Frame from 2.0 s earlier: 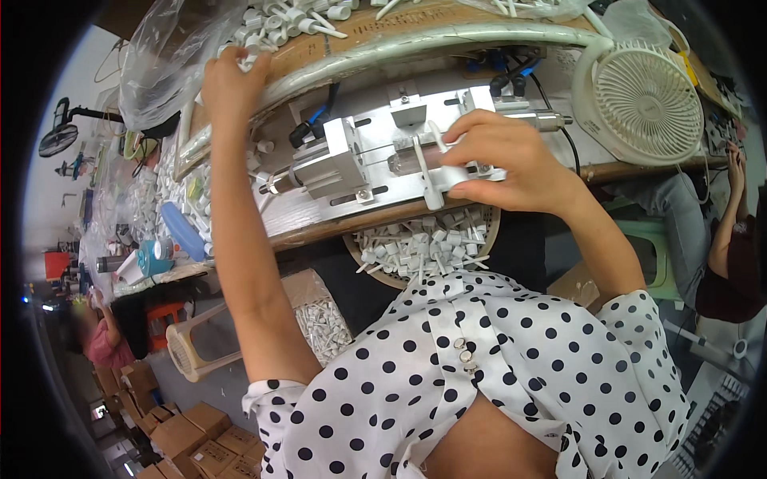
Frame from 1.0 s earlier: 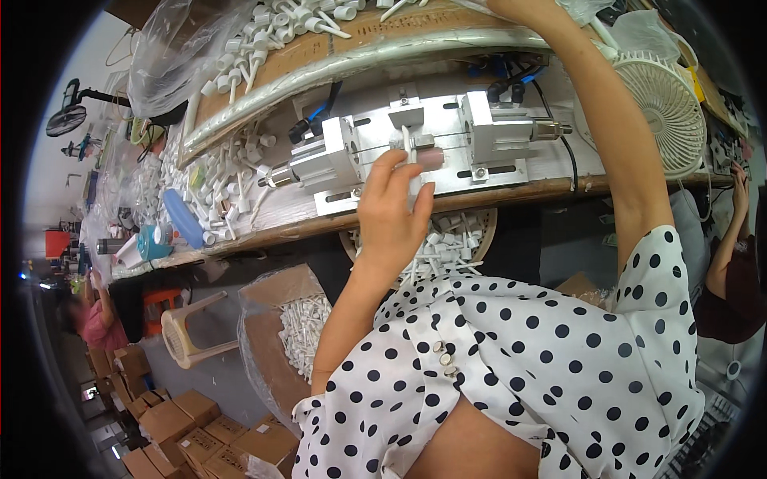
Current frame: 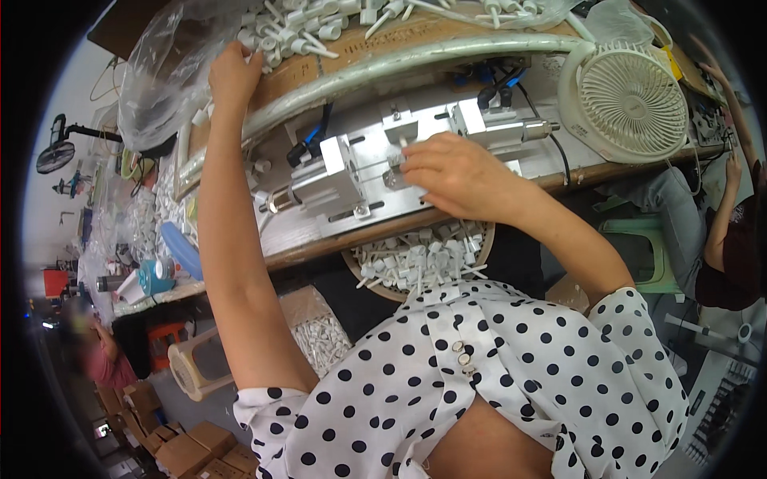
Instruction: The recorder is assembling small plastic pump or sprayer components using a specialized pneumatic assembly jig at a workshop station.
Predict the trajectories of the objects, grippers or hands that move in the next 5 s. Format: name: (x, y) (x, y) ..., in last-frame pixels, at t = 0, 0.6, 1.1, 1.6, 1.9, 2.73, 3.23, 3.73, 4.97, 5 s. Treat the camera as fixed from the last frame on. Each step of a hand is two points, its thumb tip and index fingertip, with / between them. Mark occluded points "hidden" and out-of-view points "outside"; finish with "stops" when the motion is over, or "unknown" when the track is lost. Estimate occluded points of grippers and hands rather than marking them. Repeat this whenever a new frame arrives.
white plastic cap with stem: (404, 147) (415, 190) hidden hidden hidden hidden hidden hidden hidden hidden
white plastic cap with stem: hidden (319, 134) (406, 145) (424, 213) hidden hidden hidden hidden hidden hidden
white plastic cap with stem: hidden hidden (491, 7) (455, 146) (405, 149) hidden hidden hidden hidden hidden
white plastic cap with stem: hidden hidden hidden hidden hidden (419, 180) (408, 155) (404, 145) hidden hidden
white plastic cap with stem: hidden hidden hidden hidden hidden hidden (476, 21) (471, 62) (408, 151) (407, 152)
left hand: (258, 54)/(244, 54) (329, 154)/(317, 128) (428, 190)/(423, 165) (257, 62)/(245, 56) (248, 75)/(236, 71) (415, 207)/(413, 203) (424, 192)/(421, 180) (428, 191)/(427, 168) (381, 216)/(365, 200) (378, 218)/(363, 201)
right hand: (425, 193)/(415, 180) (494, 5)/outside (495, 7)/(483, 0) (458, 196)/(455, 167) (417, 204)/(423, 185) (511, 2)/outside (491, 27)/(490, 15) (493, 78)/(485, 58) (433, 189)/(430, 182) (431, 189)/(428, 182)

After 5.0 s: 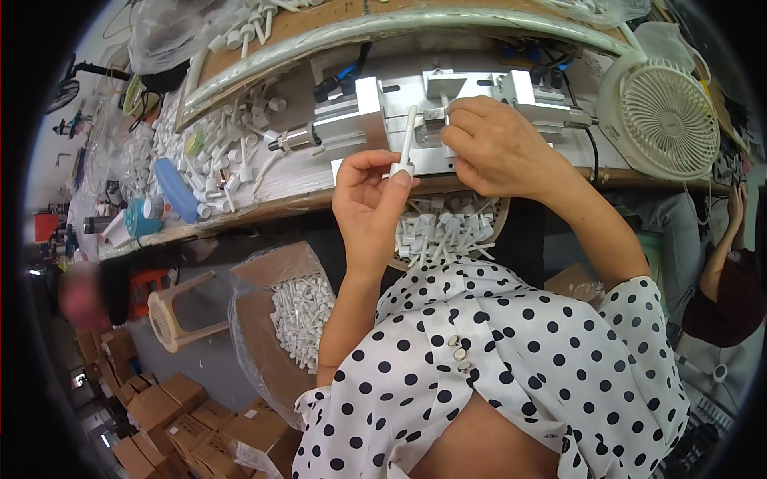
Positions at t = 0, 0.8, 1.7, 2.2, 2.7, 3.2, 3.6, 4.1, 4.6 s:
white plastic cap with stem: hidden outside (454, 111) (454, 131) hidden hidden hidden hidden hidden
white plastic cap with stem: hidden hidden outside (351, 56) (443, 101) (450, 99) (462, 148) hidden hidden
white plastic cap with stem: hidden hidden hidden hidden (509, 0) outside (482, 134) (442, 103) hidden
white plastic cap with stem: hidden hidden hidden hidden hidden hidden hidden (365, 11) (446, 113)
left hand: (404, 173)/(390, 152) (382, 169)/(384, 160) outside (343, 90)/(339, 65) (457, 159)/(454, 136) (464, 158)/(462, 129) outside (363, 31)/(361, 18) (455, 161)/(450, 138)
right hand: (464, 155)/(463, 145) (535, 21)/(528, 5) (465, 157)/(466, 141) (462, 57)/(461, 45) outside (502, 4)/outside (492, 147)/(492, 129) (455, 160)/(454, 140) outside

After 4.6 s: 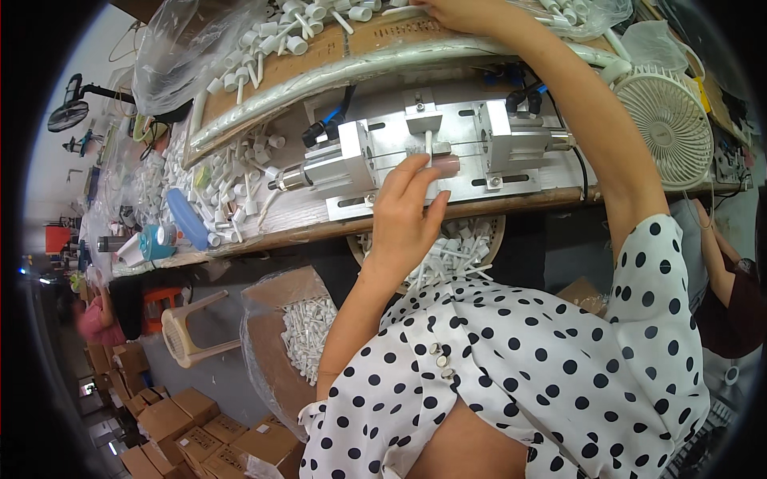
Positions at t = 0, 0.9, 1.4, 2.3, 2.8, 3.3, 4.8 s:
white plastic cap with stem: hidden (426, 141) (429, 178) hidden hidden hidden hidden
white plastic cap with stem: hidden (293, 33) (379, 182) (430, 170) hidden hidden hidden
white plastic cap with stem: hidden hidden hidden (489, 154) (424, 142) (439, 199) hidden
left hand: (441, 192)/(434, 171) (306, 42)/(291, 42) (391, 191)/(385, 165) (352, 81)/(341, 66) (273, 44)/(266, 34) (263, 77)/(257, 70) (284, 82)/(279, 72)
right hand: (425, 10)/(426, 8) (436, 198)/(439, 178) (515, 15)/(513, 10) (485, 182)/(492, 150) (429, 200)/(438, 181) (545, 9)/(543, 1) (437, 185)/(427, 171)

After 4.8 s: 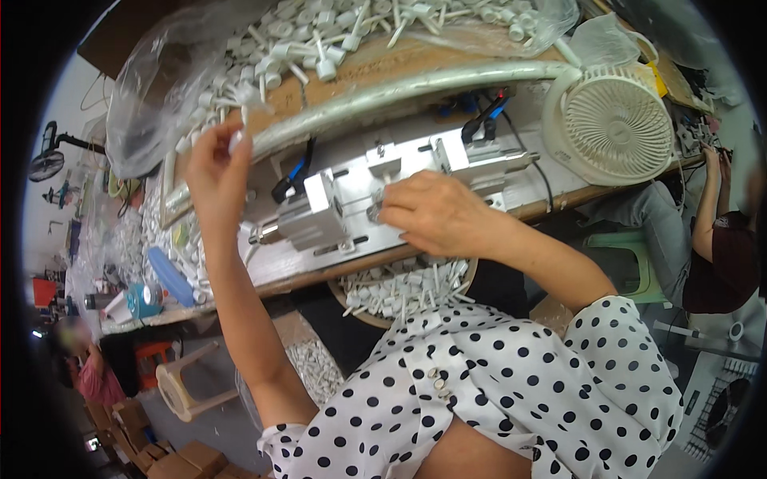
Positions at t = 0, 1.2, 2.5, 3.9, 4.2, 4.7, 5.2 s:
white plastic cap with stem: (238, 134) (350, 235) (396, 189) hidden hidden hidden hidden
white plastic cap with stem: hidden hidden (397, 147) (395, 200) (394, 205) (439, 295) hidden
left hand: (248, 139)/(243, 129) (374, 254)/(353, 246) (423, 234)/(413, 219) (435, 307)/(440, 284) (410, 293)/(412, 271) (391, 339)/(385, 330) (391, 289)/(377, 262)
right hand: (405, 224)/(394, 211) (411, 242)/(414, 221) (433, 134)/(427, 131) (408, 227)/(399, 208) (403, 228)/(403, 211) (449, 314)/(441, 299) (426, 283)/(414, 268)

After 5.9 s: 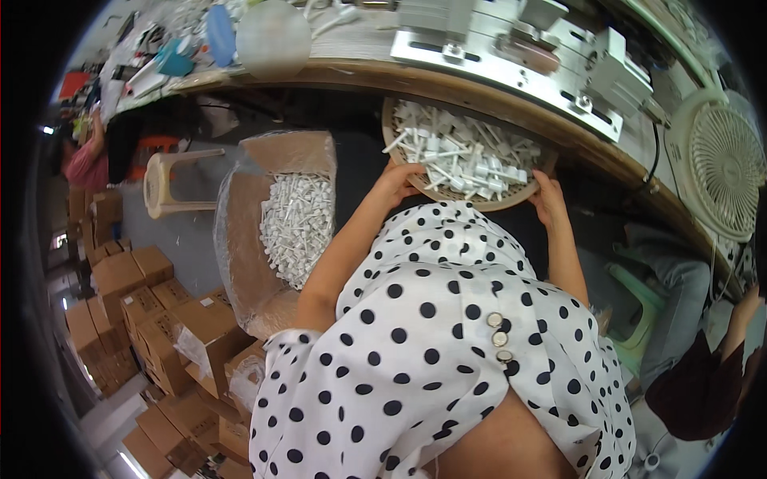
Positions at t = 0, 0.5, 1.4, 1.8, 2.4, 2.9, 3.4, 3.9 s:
round beige plastic basket: (467, 150) (388, 122) (258, 311) (243, 287) (231, 235) (400, 148) (459, 159) (476, 150)
left hand: (420, 170)/(412, 154) (347, 148)/(348, 131) (268, 298)/(244, 290) (254, 290)/(230, 269) (203, 281)/(186, 265) (324, 161)/(317, 134) (396, 148)/(382, 118) (368, 132)/(375, 115)
right hand: (532, 170)/(528, 170) (467, 125)/(464, 125) (364, 203)/(360, 187) (379, 188)/(377, 182) (410, 176)/(404, 174) (500, 137)/(486, 137) (524, 177)/(521, 173) (570, 210)/(571, 188)

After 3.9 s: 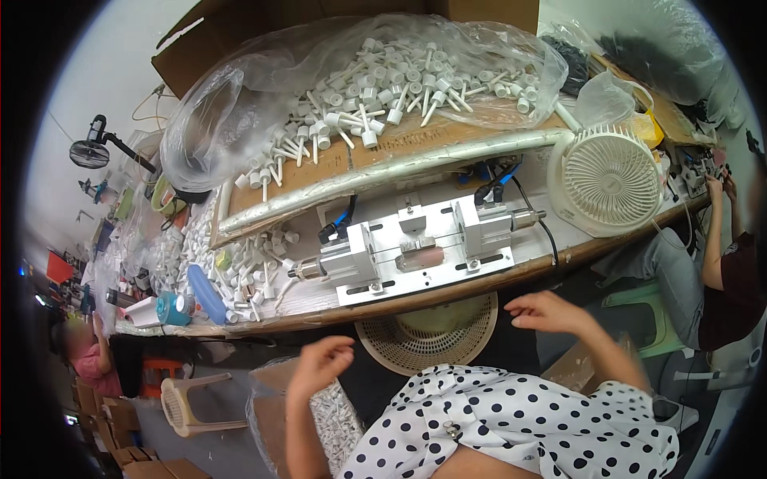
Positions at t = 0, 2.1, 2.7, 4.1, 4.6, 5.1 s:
large clear plastic bag of white parts: (366, 86) (341, 83) (370, 90) (367, 122) (380, 110) (366, 99)
right hand: (514, 323)/(508, 306) (383, 4)/outside outside (402, 31)/(399, 23) (413, 8)/(409, 2) (416, 40)/(432, 39)

